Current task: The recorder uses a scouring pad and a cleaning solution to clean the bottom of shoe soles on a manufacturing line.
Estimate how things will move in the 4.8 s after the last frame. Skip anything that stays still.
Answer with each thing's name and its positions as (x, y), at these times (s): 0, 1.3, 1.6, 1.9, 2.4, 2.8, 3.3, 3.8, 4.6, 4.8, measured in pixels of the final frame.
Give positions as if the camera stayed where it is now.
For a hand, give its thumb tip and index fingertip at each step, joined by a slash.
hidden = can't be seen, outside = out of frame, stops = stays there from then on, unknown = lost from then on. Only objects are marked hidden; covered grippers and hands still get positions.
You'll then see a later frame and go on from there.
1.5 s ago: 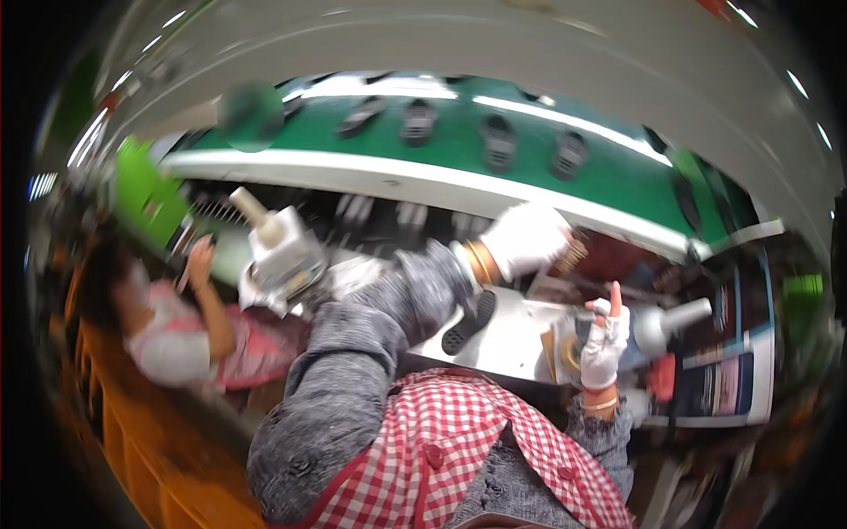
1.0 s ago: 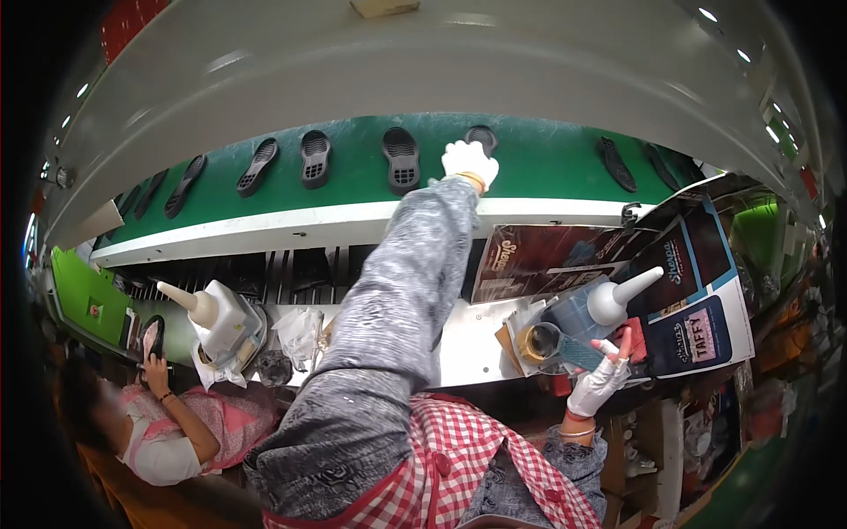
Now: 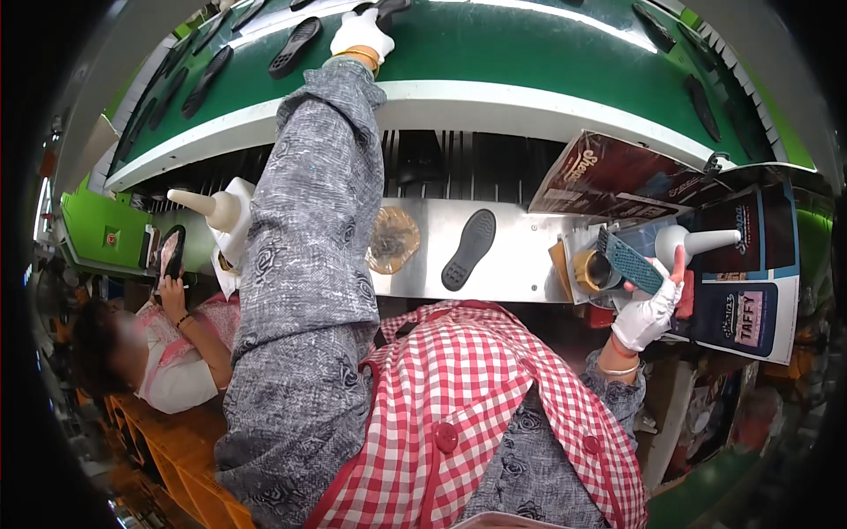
teal scouring pad: (631, 263) (617, 296) (625, 297) (627, 290) (611, 269) (608, 275) (602, 281) (561, 268) (538, 284) (534, 292)
black shoe sole: (468, 249) (468, 249) (468, 249) (470, 247) (480, 258) (489, 264) (507, 259) (513, 255) (507, 235) (507, 235)
black shoe sole: (386, 9) (428, 236) (422, 233) (420, 241) stops
black shoe sole stack: (360, 9) (408, 230) (406, 234) stops
left hand: (388, 41)/(369, 11) (427, 269)/(408, 245) (427, 267)/(406, 246) (472, 276)/(450, 254) (475, 275)/(474, 264) (472, 260)/(490, 259) (479, 246)/(509, 250) (457, 244)/(512, 248) (493, 258)/(508, 228) (469, 238)/(513, 226)
right hand: (682, 277)/(679, 249) (666, 296)/(657, 268) (670, 295)/(663, 269) (666, 291)/(662, 269) (622, 270)/(622, 266) (615, 274)/(614, 271) (623, 280)/(617, 277) (586, 261)/(576, 251) (556, 274)/(548, 269) (555, 283)/(545, 279)

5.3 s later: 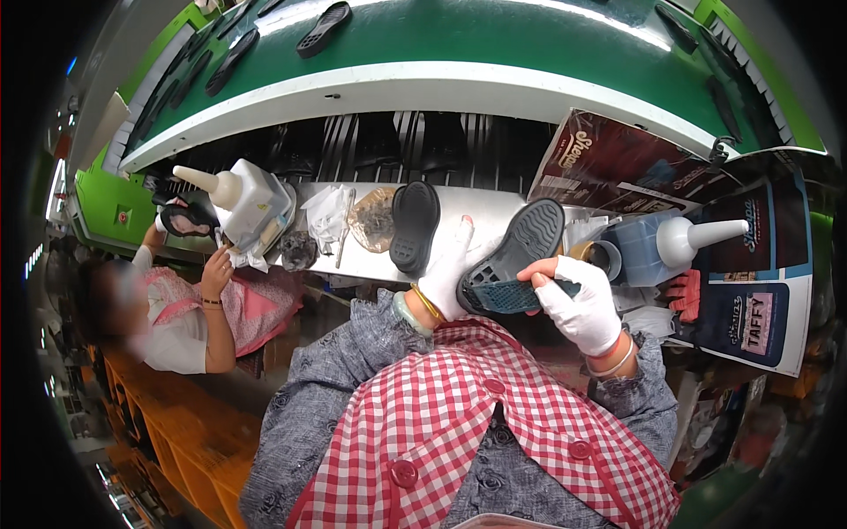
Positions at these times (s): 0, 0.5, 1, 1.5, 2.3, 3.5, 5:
teal scouring pad: (512, 295) (497, 300) (505, 299) (617, 268) (593, 275) (536, 224) (517, 271)
black shoe sole: (513, 257) (514, 307) (501, 304) (483, 216) (490, 241) (498, 227) (496, 243)
left hand: (480, 246)/(510, 240) (490, 235)/(525, 263) (489, 231)/(518, 274) (458, 229)/(477, 215) (459, 239)/(491, 248) (458, 251)/(505, 242) (446, 248)/(496, 256)
right hand: (535, 279)/(523, 276) (507, 278)/(500, 283) (524, 284)/(513, 287) (643, 269)/(635, 264) (621, 277)/(609, 272) (573, 225)/(562, 213) (553, 260)/(538, 254)

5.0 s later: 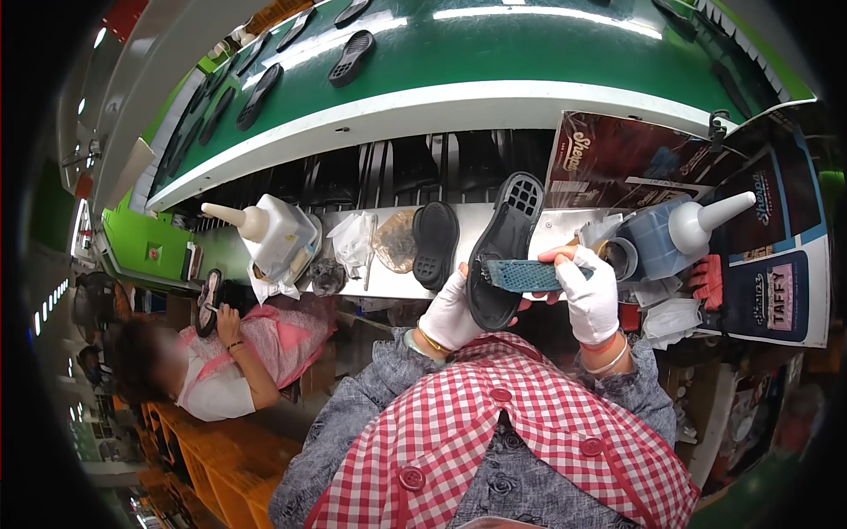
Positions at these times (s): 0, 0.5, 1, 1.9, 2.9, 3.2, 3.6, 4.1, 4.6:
teal scouring pad: (525, 275) (508, 302) (460, 300) (462, 297) (639, 219) (734, 321) (684, 264) (582, 202) (627, 242)
black shoe sole: (504, 251) (506, 260) (490, 297) (481, 307) (520, 238) (707, 80) stops
black shoe sole: (434, 245) (434, 245) (434, 245) (434, 245) (434, 245) (434, 245) (434, 245) (433, 240) (459, 227)
left hand: (458, 261)/(508, 263) (452, 254)/(499, 258) (459, 269)/(489, 290) (450, 266)/(464, 285) (479, 206)/(522, 228) (691, 84)/(696, 84) (518, 260)/(519, 242) (450, 270)/(430, 249) (455, 264)/(458, 232)
right hand: (558, 260)/(544, 256) (529, 279)/(517, 282) (471, 274)/(467, 283) (468, 277)/(465, 282) (668, 254)/(661, 235) (738, 366)/(745, 342) (704, 305)/(705, 284) (620, 216)/(613, 198) (656, 249)/(652, 238)

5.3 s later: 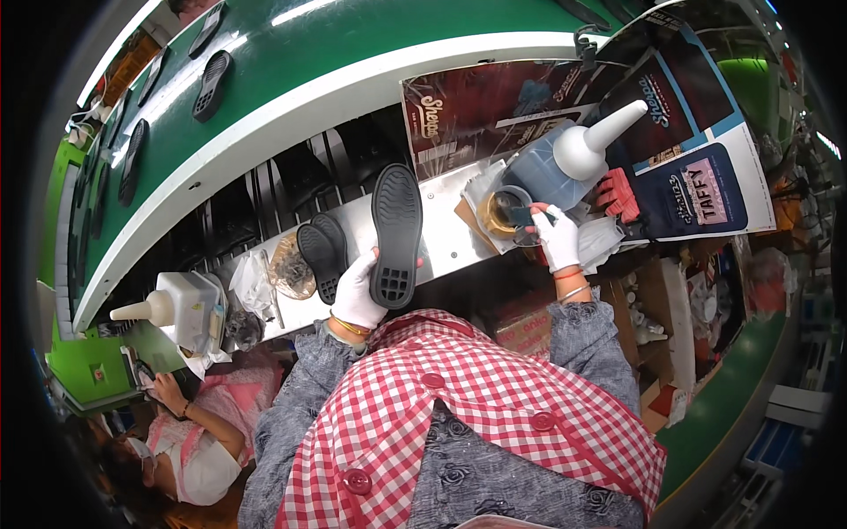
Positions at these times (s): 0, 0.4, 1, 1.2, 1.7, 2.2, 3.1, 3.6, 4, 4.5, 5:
teal scouring pad: (520, 214) (520, 221) (409, 228) (401, 232) (393, 247) (395, 265) (367, 293) (365, 301) (433, 277) (524, 211) (517, 222)
black shoe sole: (396, 235) (391, 243) (373, 244) (367, 244) (352, 224) (368, 228) (402, 284) (397, 294) (402, 286) (387, 266) (395, 254)
left hand: (370, 247)/(396, 238) (357, 248)/(389, 234) (320, 256)/(379, 238) (315, 256)/(375, 236) (390, 260)/(353, 221) (397, 267)/(364, 221) (361, 233)/(410, 240) (356, 239)/(407, 260) (373, 244)/(415, 271) (351, 261)/(388, 260) (364, 260)/(398, 257)
right hand: (533, 209)/(531, 207) (541, 211)/(534, 212) (434, 208)/(423, 205) (424, 212)/(414, 207) (411, 229)/(403, 227) (409, 245)/(402, 244) (366, 267)/(371, 272) (369, 274)/(369, 279) (451, 253)/(448, 258) (539, 205)/(535, 202) (540, 212)/(533, 210)

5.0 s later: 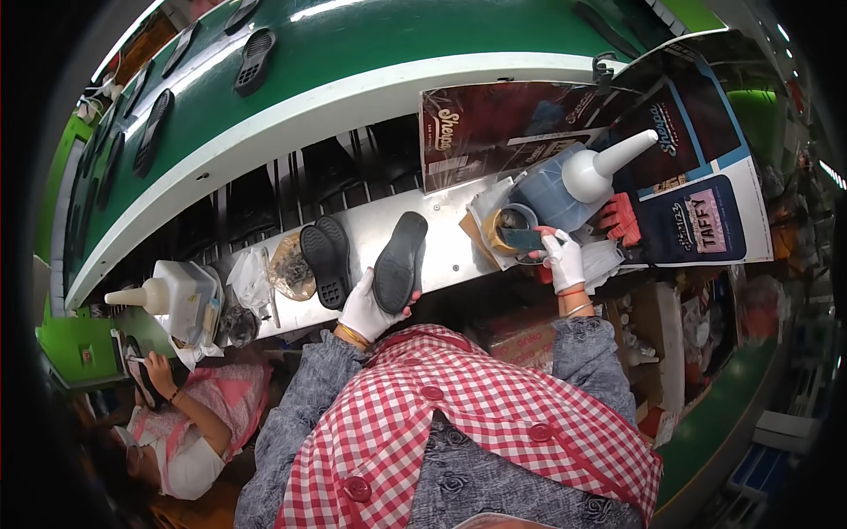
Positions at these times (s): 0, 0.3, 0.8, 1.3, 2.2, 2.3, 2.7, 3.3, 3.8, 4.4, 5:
teal scouring pad: (521, 239) (466, 243) (414, 246) (419, 216) (408, 262) (405, 268) (403, 288) (378, 298) (363, 306) (382, 307) (426, 294)
black shoe sole: (400, 263) (401, 231) (394, 228) (393, 235) (397, 235) (396, 234) (399, 234) (414, 275) (416, 295) (420, 309) (420, 300)
left hand: (368, 267)/(401, 266) (362, 250)/(403, 242) (349, 268)/(398, 243) (357, 286)/(402, 252) (349, 264)/(396, 248) (348, 262)/(393, 249) (345, 257)/(388, 242) (352, 263)/(392, 267) (366, 271)/(399, 283) (366, 276)/(385, 288) (362, 276)/(379, 299)
right hand: (545, 231)/(537, 229) (504, 225)/(488, 224) (445, 235)/(430, 226) (456, 205)/(439, 199) (433, 243)/(419, 243) (431, 247)/(418, 246) (423, 268)/(412, 271) (389, 269)/(384, 276) (365, 279)/(365, 286) (386, 285)/(386, 292) (447, 274)/(439, 274)

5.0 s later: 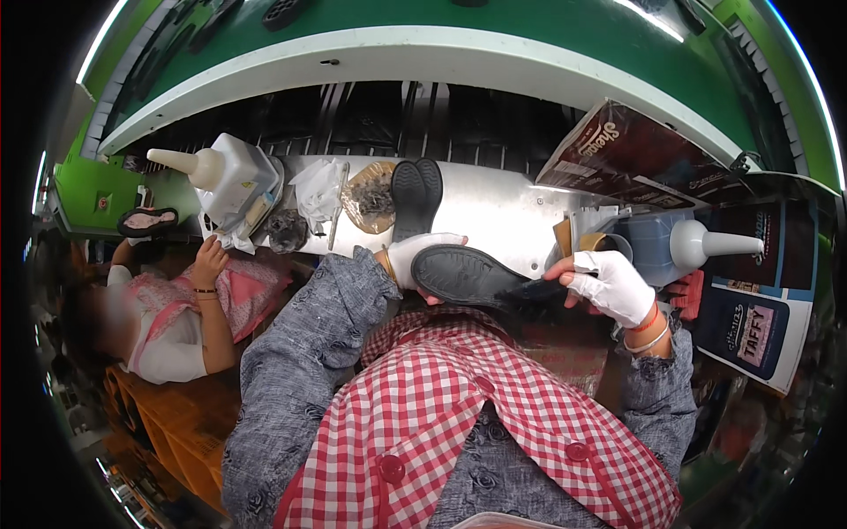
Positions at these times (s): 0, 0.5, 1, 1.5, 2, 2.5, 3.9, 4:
teal scouring pad: (532, 290) (511, 279) (656, 214) (702, 358) (691, 294) (708, 240) (616, 261) (616, 264)
black shoe sole: (484, 280) (478, 254) (459, 234) (711, 78) stops
black shoe sole stack: (416, 200) (416, 200) (416, 200) (416, 200) (416, 200) (405, 210) (493, 226) (504, 229)
left hand: (460, 239)/(467, 269) (441, 222)/(466, 250) (428, 226)/(468, 240) (747, 151)/(748, 155) (671, 370)/(686, 356) (429, 248)/(401, 218) (461, 236)/(476, 217) (469, 236)/(486, 217)
right hand: (562, 280)/(552, 275) (533, 274)/(526, 259) (669, 257)/(675, 235) (697, 393)/(705, 376) (692, 328)/(697, 313) (721, 274)/(722, 252) (628, 262)/(626, 257) (629, 263)/(626, 258)

